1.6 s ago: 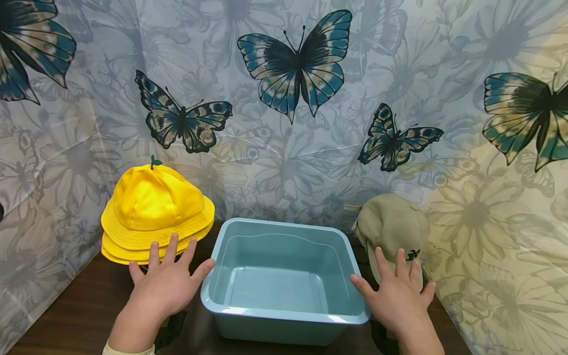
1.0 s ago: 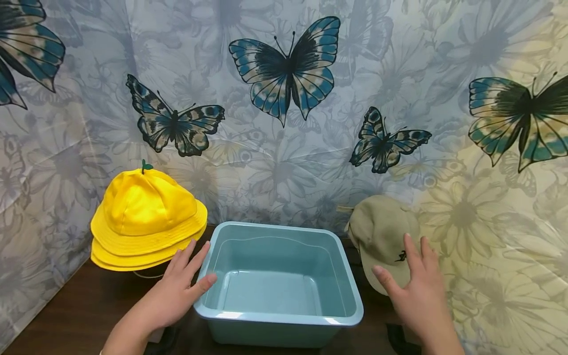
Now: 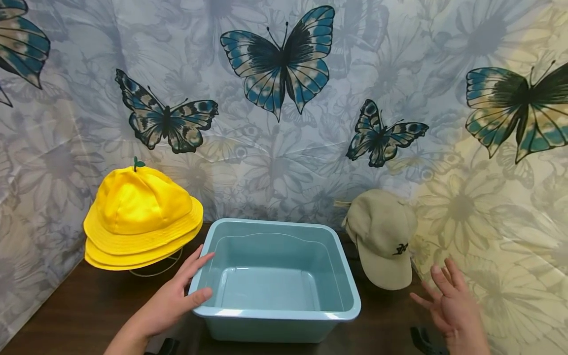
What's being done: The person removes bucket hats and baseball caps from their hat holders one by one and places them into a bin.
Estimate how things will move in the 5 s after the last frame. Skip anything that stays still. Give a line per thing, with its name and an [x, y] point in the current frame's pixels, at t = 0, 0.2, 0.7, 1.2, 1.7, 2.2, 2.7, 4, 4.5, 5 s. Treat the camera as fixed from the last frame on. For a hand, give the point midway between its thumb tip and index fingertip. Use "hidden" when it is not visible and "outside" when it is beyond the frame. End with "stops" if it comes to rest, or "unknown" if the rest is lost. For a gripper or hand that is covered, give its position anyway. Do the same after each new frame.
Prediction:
khaki baseball cap with black gothic letter: [382, 237] [382, 237] [382, 237] [382, 237] [383, 240] [383, 239] [383, 238] [391, 224] [391, 209] [375, 197]
right hand: [453, 263] [443, 269] [435, 273] [431, 280] [425, 279] [420, 279] [422, 278] [435, 261] [437, 242] [433, 225]

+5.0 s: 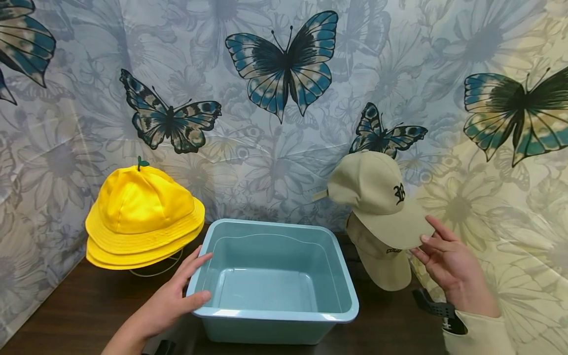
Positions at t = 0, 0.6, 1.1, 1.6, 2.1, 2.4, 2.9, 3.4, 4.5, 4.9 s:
khaki baseball cap with black gothic letter: [377, 197] [360, 205] [327, 221] [286, 244] [270, 255] [274, 264] [274, 267] [271, 284] stops
right hand: [433, 225] [427, 227] [395, 228] [345, 232] [326, 238] [329, 244] [324, 247] [321, 254] [350, 238] [390, 246]

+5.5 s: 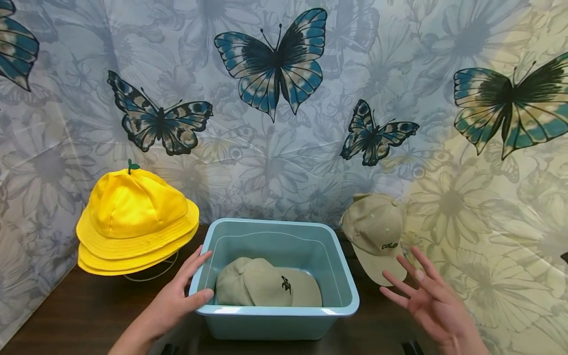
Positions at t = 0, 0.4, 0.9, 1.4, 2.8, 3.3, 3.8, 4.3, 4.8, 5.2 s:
khaki baseball cap with Colorado lettering: [375, 237] [375, 237] [375, 237] [375, 237] [376, 237] [376, 237] [379, 238] [380, 236] [382, 232] [385, 230]
right hand: [424, 259] [445, 268] [437, 273] [428, 269] [410, 268] [409, 271] [416, 272] [420, 270] [425, 266] [426, 264]

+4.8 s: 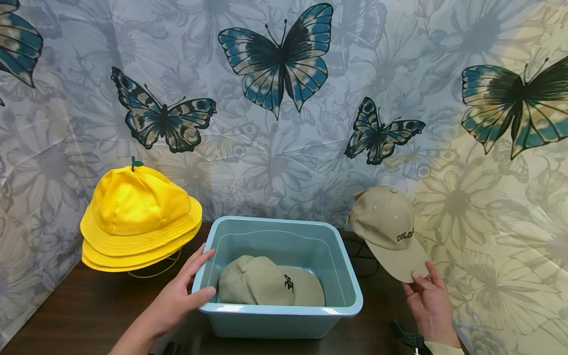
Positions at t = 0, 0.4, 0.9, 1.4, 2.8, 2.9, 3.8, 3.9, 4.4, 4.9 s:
khaki baseball cap with Colorado lettering: [387, 232] [390, 230] [392, 228] [398, 226] [393, 213] [392, 212] [361, 203] [352, 205] [310, 221] [282, 244]
right hand: [430, 267] [432, 265] [436, 260] [439, 252] [440, 240] [441, 239] [420, 233] [414, 231] [376, 229] [346, 236]

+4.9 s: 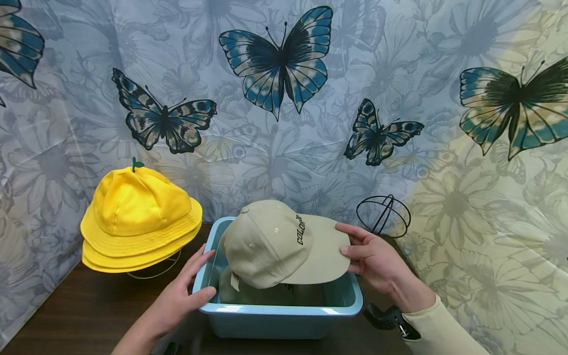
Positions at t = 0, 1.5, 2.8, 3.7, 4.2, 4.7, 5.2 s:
khaki baseball cap with Colorado lettering: [282, 245] [271, 264] [268, 274] stops
right hand: [346, 236] [330, 249] [355, 243] [368, 260] [348, 268] [342, 267] [343, 263]

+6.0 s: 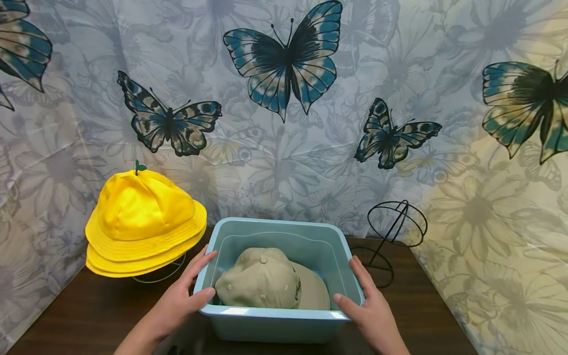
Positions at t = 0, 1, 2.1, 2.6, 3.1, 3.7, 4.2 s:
left hand: [223, 270] [217, 269] [128, 199] [136, 174] [143, 182] [144, 183] [145, 178]

